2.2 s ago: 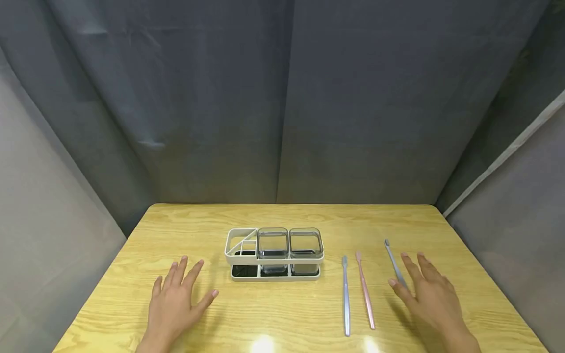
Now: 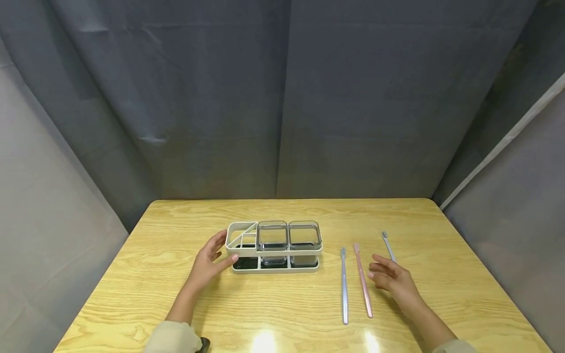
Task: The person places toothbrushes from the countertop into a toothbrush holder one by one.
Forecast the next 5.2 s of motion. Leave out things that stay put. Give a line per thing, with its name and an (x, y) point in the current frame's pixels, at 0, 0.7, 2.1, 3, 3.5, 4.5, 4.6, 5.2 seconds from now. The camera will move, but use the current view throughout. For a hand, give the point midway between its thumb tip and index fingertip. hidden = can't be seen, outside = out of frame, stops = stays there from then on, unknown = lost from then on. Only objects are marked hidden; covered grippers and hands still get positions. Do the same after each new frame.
pink toothbrush: (363, 279) (363, 279) (363, 278) (366, 272) (368, 264) (358, 239) (356, 235) (346, 224)
right hand: (377, 262) (373, 268) (367, 271) (370, 262) (371, 256) (364, 233) (362, 231) (352, 220)

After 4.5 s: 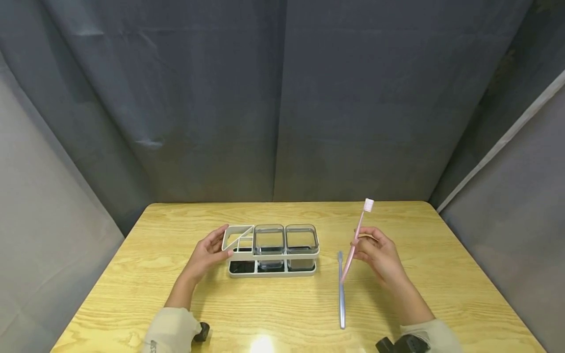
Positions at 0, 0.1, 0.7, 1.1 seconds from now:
pink toothbrush: (355, 242) (353, 239) (342, 228) (331, 218)
right hand: (360, 236) (359, 234) (348, 223) (338, 215)

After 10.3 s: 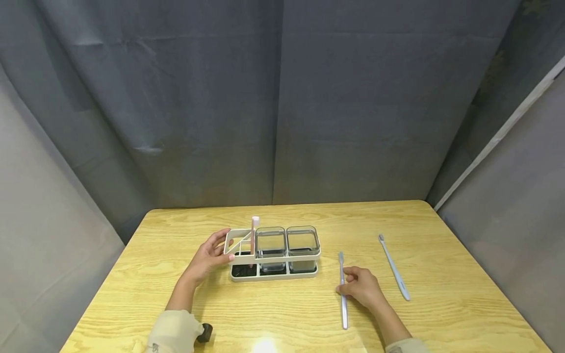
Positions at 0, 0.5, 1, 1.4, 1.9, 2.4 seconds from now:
lavender-blue toothbrush: (343, 290) (337, 289) (340, 276) (339, 264) (328, 251) (317, 239)
right hand: (346, 277) (339, 274) (344, 261) (344, 250) (334, 239) (324, 229)

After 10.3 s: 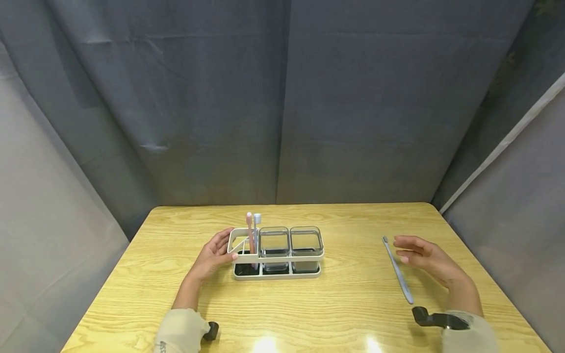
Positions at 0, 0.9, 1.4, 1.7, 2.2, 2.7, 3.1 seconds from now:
light blue toothbrush: (397, 270) (397, 270) (397, 270) (398, 270) (398, 269) (392, 273) (387, 264)
right hand: (404, 245) (405, 257) (402, 262) (401, 263) (401, 265) (394, 265) (391, 257)

